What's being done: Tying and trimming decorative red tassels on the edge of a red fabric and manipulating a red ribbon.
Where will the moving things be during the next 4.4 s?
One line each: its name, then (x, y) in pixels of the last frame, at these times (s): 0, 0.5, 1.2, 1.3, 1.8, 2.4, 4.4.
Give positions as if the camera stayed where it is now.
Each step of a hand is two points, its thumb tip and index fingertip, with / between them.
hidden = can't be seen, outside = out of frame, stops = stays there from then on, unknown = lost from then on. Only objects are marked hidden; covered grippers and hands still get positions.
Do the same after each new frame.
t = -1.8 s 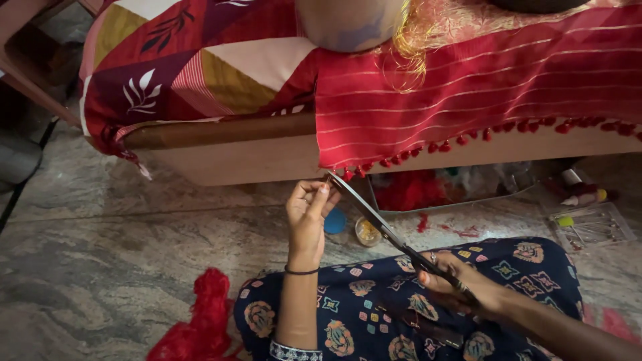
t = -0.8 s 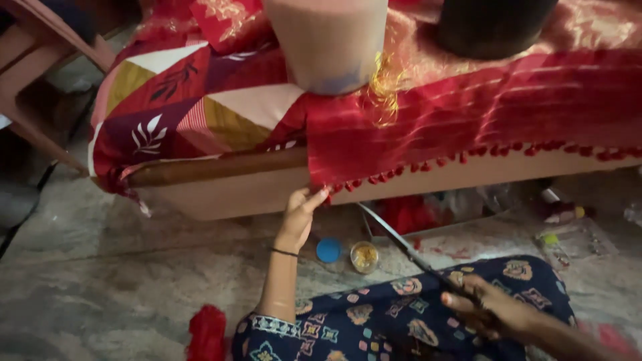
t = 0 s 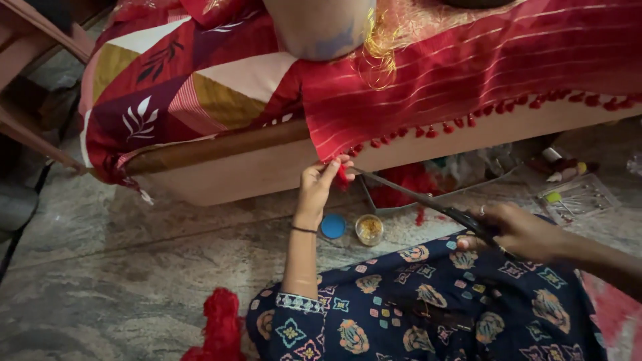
large metal scissors: (446, 211) (427, 204) (416, 197) (415, 198) (412, 200) (415, 202) hidden
red striped fabric with tassels: (461, 72) (457, 88) (474, 85) (477, 81) (479, 80) (470, 81) (436, 65)
left hand: (335, 161)/(346, 160) (331, 191)/(342, 194) (331, 194)/(342, 198) (331, 194)/(342, 199) (332, 195)/(343, 201) (333, 190)/(344, 192) (327, 153)/(336, 168)
right hand: (461, 244)/(474, 235) (456, 247)/(468, 229) (434, 235)/(440, 205) (435, 237)/(443, 206) (437, 240)/(452, 216) (433, 242)/(460, 229) (589, 237)/(587, 253)

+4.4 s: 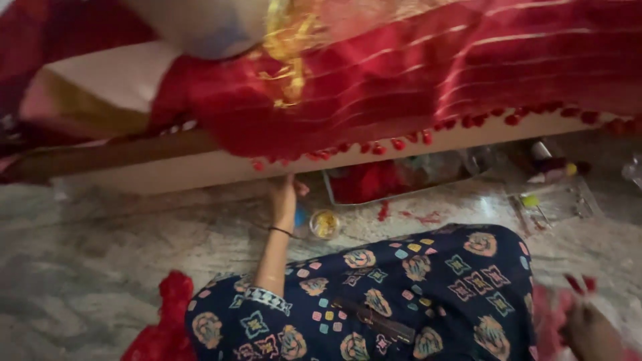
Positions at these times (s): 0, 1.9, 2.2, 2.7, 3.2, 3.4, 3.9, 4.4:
red striped fabric with tassels: (421, 80) (392, 137) (394, 131) (386, 135) (395, 129) (395, 129) (407, 131) (378, 146)
left hand: (290, 172)/(301, 187) (268, 216)/(275, 207) (260, 214)/(265, 207) (255, 219)/(262, 210) (263, 228)/(270, 214) (269, 221)/(266, 207) (257, 199)/(282, 183) (186, 203)/(279, 191)
right hand: (584, 296)/(578, 311) outside/(580, 335) (384, 267)/(391, 257) (278, 229)/(273, 229) (284, 228)/(279, 226) (311, 212)/(307, 203) (452, 177)/(440, 168) (504, 188)/(469, 160)

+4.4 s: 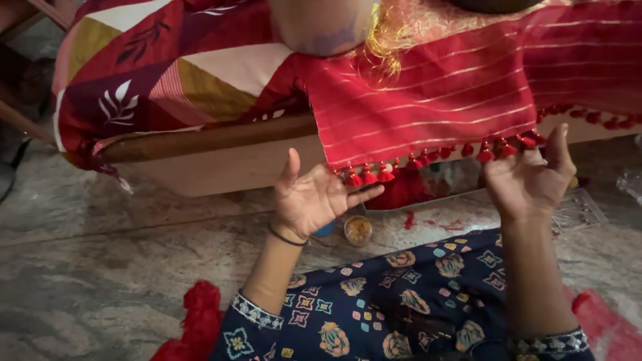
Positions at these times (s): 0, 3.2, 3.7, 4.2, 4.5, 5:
left hand: (285, 148)/(362, 142) outside outside outside outside outside

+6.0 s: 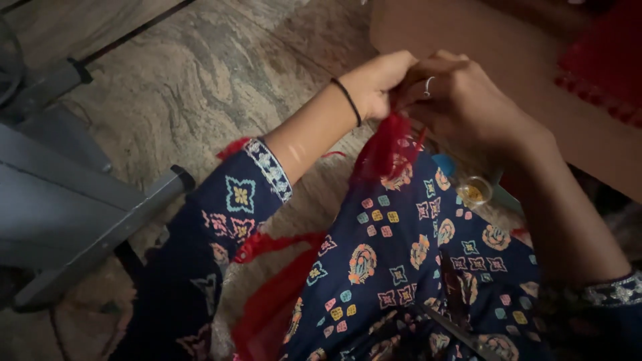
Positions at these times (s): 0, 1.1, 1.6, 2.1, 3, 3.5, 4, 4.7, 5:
long red ribbon of thread: (389, 140) (413, 135) (425, 203) (455, 221) (440, 240) (443, 247) (430, 253) (420, 259) (431, 254)
left hand: (422, 65)/(436, 71) (343, 103)/(351, 107) (309, 167)/(298, 177) (454, 209)/(441, 222) (454, 209)/(456, 251) (439, 243)/(444, 267) (436, 239)/(456, 264) (423, 254)/(418, 265) (445, 235)/(435, 246)
right hand: (409, 113)/(400, 104) (496, 135)/(475, 136) (527, 218)/(532, 221) (535, 234)/(529, 227) (487, 236)/(479, 239) (470, 251)/(469, 248) (453, 267)/(457, 267) (433, 287)/(428, 271) (443, 274)/(449, 273)

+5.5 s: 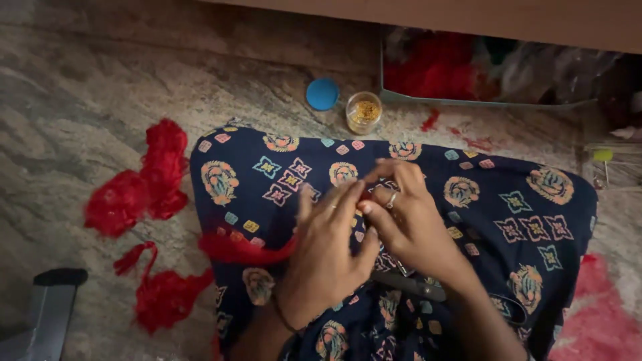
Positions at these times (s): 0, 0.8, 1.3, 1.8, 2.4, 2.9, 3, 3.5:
long red ribbon of thread: (266, 251) (287, 234) (355, 246) (335, 211) (323, 238) (301, 221) (305, 226) (183, 273)
left hand: (369, 208)/(359, 190) (237, 208)/(224, 205) (346, 235)/(363, 254) (332, 198)/(361, 216) (331, 227)/(321, 241) (305, 210)/(310, 204) (294, 208)/(306, 214) (145, 268)/(161, 267)
right hand: (368, 204)/(367, 199) (330, 248)/(327, 241) (342, 241)/(339, 238) (360, 220)/(366, 199) (347, 257)/(317, 256) (328, 227)/(329, 218) (344, 218)/(347, 223) (388, 191)/(390, 193)

